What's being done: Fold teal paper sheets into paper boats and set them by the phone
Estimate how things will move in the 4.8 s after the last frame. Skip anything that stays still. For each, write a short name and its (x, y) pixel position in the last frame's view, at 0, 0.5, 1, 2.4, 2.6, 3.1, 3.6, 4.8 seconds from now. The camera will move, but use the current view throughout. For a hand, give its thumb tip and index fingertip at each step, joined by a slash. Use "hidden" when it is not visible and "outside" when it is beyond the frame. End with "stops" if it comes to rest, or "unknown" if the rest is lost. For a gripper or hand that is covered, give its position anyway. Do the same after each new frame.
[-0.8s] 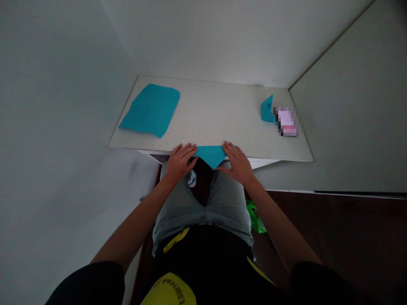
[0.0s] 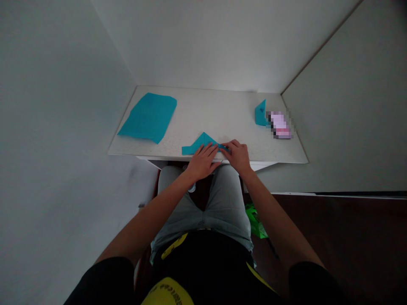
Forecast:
teal paper being folded into a boat: (205, 145) (204, 147) (206, 146) (210, 153) (214, 147) stops
left hand: (219, 162)/(221, 150) (190, 152)/(182, 143) (189, 155)/(191, 152) (198, 157)/(198, 158) (202, 153)/(200, 154) (209, 152)/(204, 133) (204, 151)/(209, 147) (203, 146)/(210, 140)
right hand: (221, 147)/(221, 146) (218, 160)/(218, 150) (216, 162)/(219, 150) (219, 151)/(233, 130) (220, 148)/(241, 129) (222, 154)/(212, 145) (224, 153)/(219, 149) (203, 156)/(205, 142)

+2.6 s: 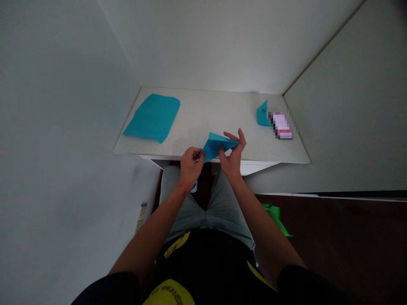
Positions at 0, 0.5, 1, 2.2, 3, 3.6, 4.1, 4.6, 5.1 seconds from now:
teal paper being folded into a boat: (216, 147) (216, 146) (217, 147) (218, 146) (218, 156) (214, 148) (210, 150) (210, 149) (216, 144)
left hand: (204, 152)/(203, 154) (212, 152)/(207, 134) (206, 151)/(212, 147) (205, 146)/(213, 140) (210, 165)/(216, 152) (204, 145)/(205, 142) (201, 154)/(205, 147) (205, 158)/(206, 147) (208, 145)/(208, 148)
right hand: (223, 147)/(243, 129) (224, 154)/(215, 145) (226, 153)/(222, 149) (206, 156)/(208, 142) (226, 163)/(223, 152) (224, 146)/(222, 144) (220, 152)/(216, 147) (213, 163)/(215, 147) (233, 140)/(231, 136)

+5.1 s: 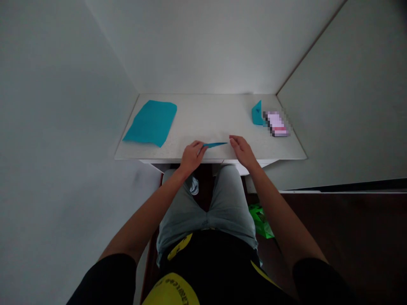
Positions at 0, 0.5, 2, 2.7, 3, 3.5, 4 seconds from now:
teal paper being folded into a boat: (213, 145) (211, 138) (212, 138) (213, 140) (213, 146) (213, 133) (213, 136)
left hand: (206, 146)/(206, 149) (203, 131)/(202, 138) (207, 138)/(208, 135) (211, 143)/(205, 133) (210, 138)/(207, 141) (190, 128)/(192, 133) (212, 143)/(208, 137)
right hand: (230, 140)/(227, 136) (211, 144)/(210, 142) (215, 139)/(214, 135) (214, 140)/(216, 134) (214, 138)/(215, 141) (232, 129)/(230, 132) (231, 130)/(230, 132)

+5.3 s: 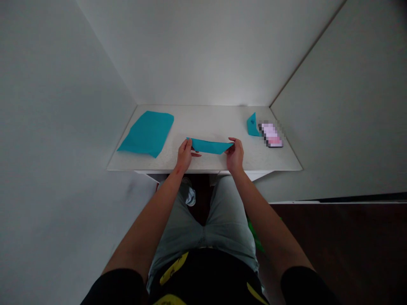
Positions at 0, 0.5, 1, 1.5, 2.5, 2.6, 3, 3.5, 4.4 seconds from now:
teal paper being folded into a boat: (211, 147) (216, 156) (258, 136) stops
teal paper sheet: (148, 133) (148, 133) (148, 133) (148, 133) (157, 136) (162, 140) (189, 146) (219, 158) (203, 150)
left hand: (192, 138)/(192, 145) (193, 139)/(196, 141) (199, 144)/(201, 146) (200, 143)/(199, 144) (158, 129)/(160, 129) (158, 120)/(159, 119) (159, 74)/(166, 79) (204, 156)/(199, 142) (206, 154)/(201, 141)
right hand: (239, 140)/(228, 140) (234, 163)/(232, 163) (265, 146)/(262, 144) (245, 149)/(251, 139) (223, 151)/(226, 144) (220, 151)/(226, 134) (217, 148)/(212, 140) (232, 149)/(233, 139) (209, 161)/(208, 154)

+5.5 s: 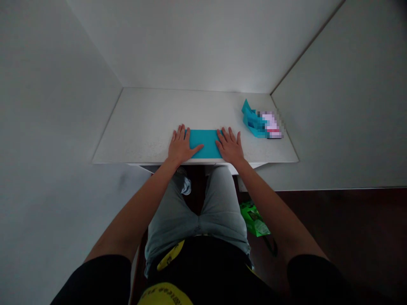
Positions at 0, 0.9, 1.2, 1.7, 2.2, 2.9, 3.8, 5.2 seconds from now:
left hand: (201, 144)/(188, 128) (199, 155)/(204, 145) (204, 152)/(204, 144) (205, 152)/(205, 140) (208, 156)/(204, 136) (205, 152)/(207, 140) (209, 152)/(205, 134) (194, 158)/(198, 152)
right hand: (216, 141)/(217, 130) (213, 145)/(222, 132) (212, 144)/(222, 137) (215, 143)/(224, 136) (220, 141)/(223, 133) (207, 151)/(206, 142) (210, 154)/(208, 147) (207, 159)/(205, 145)

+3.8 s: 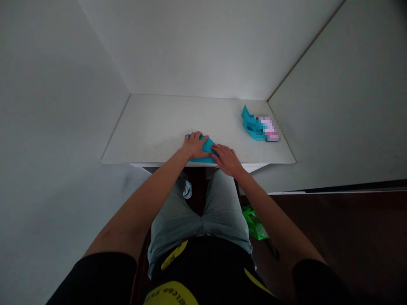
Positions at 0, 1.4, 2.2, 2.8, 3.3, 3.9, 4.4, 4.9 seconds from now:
left hand: (211, 154)/(207, 137) (198, 159)/(200, 154) (201, 166)/(202, 151) (188, 145)/(187, 146) (215, 164)/(215, 153) (215, 159)/(215, 157) (217, 164)/(219, 157) (199, 165)/(202, 153)
right hand: (213, 156)/(211, 149) (209, 160)/(207, 147) (212, 165)/(209, 152) (221, 152)/(220, 151) (219, 150)/(225, 138) (220, 162)/(221, 157) (223, 153)/(222, 152) (222, 164)/(222, 155)

